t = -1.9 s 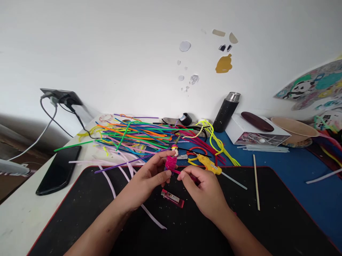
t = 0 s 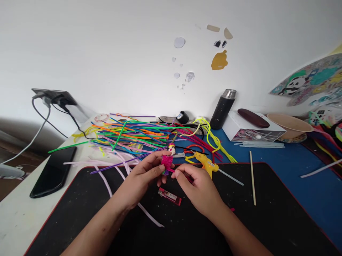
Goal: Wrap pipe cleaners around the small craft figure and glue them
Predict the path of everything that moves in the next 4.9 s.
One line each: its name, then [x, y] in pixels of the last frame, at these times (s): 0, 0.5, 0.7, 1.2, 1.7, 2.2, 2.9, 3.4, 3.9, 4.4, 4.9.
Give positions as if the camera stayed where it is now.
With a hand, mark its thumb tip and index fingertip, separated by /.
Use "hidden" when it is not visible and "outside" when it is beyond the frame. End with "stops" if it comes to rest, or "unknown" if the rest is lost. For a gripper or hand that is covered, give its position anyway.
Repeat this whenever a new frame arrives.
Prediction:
left hand: [166, 165]/[171, 154] [166, 165]/[169, 155] [165, 166]/[169, 156] [165, 167]/[170, 155] [165, 168]/[171, 156] [165, 169]/[173, 156] [165, 167]/[170, 157] [164, 168]/[170, 157] [162, 170]/[171, 156] [161, 172]/[171, 157] [157, 169]/[167, 154]
right hand: [176, 172]/[171, 179] [176, 172]/[171, 178] [175, 171]/[171, 178] [174, 170]/[171, 180] [172, 171]/[169, 176] [170, 171]/[169, 174] [170, 171]/[170, 181] [170, 170]/[169, 181] [169, 174]/[170, 185] [169, 178]/[167, 187] [168, 174]/[168, 187]

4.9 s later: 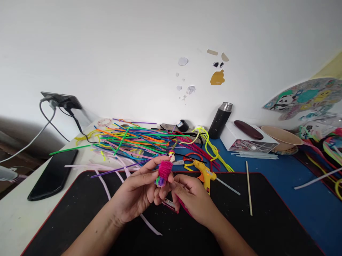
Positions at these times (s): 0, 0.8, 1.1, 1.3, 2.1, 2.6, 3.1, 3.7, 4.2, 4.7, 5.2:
craft figure wrapped in magenta pipe cleaner: [164, 173] [155, 162] [167, 171] [169, 172] [171, 173] [173, 176] [174, 178] [174, 179] [174, 180] [173, 183] [173, 180]
left hand: [160, 174]/[169, 160] [153, 164]/[158, 151] [165, 173]/[170, 159] [168, 175]/[173, 161] [171, 175]/[173, 166] [172, 177]/[174, 168] [171, 178]/[176, 168] [169, 176]/[176, 168] [169, 176]/[175, 169] [169, 180]/[173, 172] [171, 177]/[175, 170]
right hand: [169, 179]/[169, 193] [174, 174]/[171, 176] [174, 176]/[171, 175] [174, 176]/[171, 172] [172, 177]/[170, 172] [173, 178]/[167, 173] [173, 179]/[170, 171] [175, 181]/[170, 176] [174, 182]/[171, 178] [174, 186]/[171, 183] [176, 184]/[169, 180]

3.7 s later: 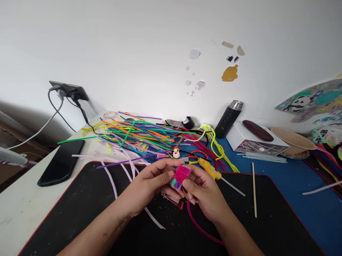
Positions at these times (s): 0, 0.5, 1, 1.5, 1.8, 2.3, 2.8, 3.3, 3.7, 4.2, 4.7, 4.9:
craft figure wrapped in magenta pipe cleaner: [181, 176] [181, 176] [180, 180] [180, 177] [184, 169] [179, 175] [176, 174] [176, 170] stops
left hand: [176, 172]/[183, 165] [177, 172]/[183, 166] [177, 176]/[181, 169] [178, 174]/[182, 167] [178, 174]/[181, 158] [178, 185]/[192, 166] [176, 180]/[186, 164] [182, 183]/[179, 162] stops
right hand: [182, 178]/[176, 172] [182, 179]/[177, 174] [182, 183]/[177, 179] [183, 180]/[176, 176] [185, 170]/[180, 173] [179, 174]/[180, 178] [179, 174]/[177, 177] [179, 173]/[180, 182] [180, 172]/[180, 181] [181, 171]/[182, 180] [181, 170]/[180, 181] [181, 170]/[178, 180]

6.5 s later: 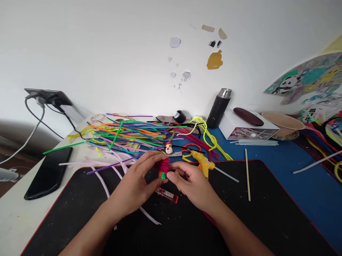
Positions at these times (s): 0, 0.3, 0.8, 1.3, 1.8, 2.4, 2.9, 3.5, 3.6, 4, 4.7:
left hand: [163, 174]/[170, 159] [161, 173]/[170, 158] [160, 169]/[171, 157] [159, 169]/[166, 154] [162, 170]/[167, 155] [168, 175]/[166, 156] [171, 179]/[170, 155] [171, 179]/[168, 160] [172, 179]/[169, 158] [174, 179]/[170, 159] [166, 167]/[170, 159]
right hand: [165, 172]/[164, 171] [167, 171]/[165, 169] [168, 171]/[165, 166] [170, 170]/[170, 175] [172, 168]/[172, 174] [170, 166]/[173, 174] [169, 168]/[173, 175] [169, 169]/[172, 175] [170, 168]/[172, 174] [171, 167]/[174, 174] [171, 165]/[175, 174]

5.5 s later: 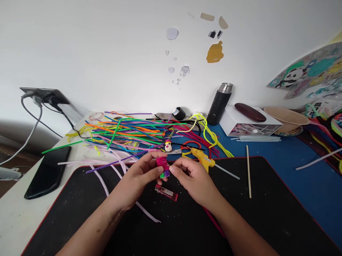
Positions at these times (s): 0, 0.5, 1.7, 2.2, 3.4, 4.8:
craft figure wrapped in magenta pipe cleaner: [163, 167] [156, 158] [155, 165] [156, 171] [145, 154] [149, 157]
yellow hot glue gun: [203, 159] [203, 159] [203, 162] [202, 160] [198, 172] [192, 177]
left hand: [165, 167]/[167, 156] [158, 160]/[160, 152] [154, 169]/[157, 157] [156, 175]/[159, 165] [146, 157]/[148, 143] [154, 164]/[151, 150]
right hand: [169, 166]/[172, 174] [168, 166]/[169, 172] [206, 172]/[211, 181] [204, 169]/[212, 177] [195, 176]/[187, 180] [183, 188]/[192, 211]

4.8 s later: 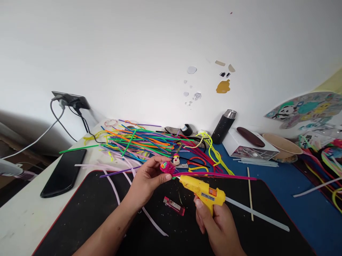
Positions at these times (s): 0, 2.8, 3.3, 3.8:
yellow hot glue gun: [204, 191] hidden hidden [212, 194]

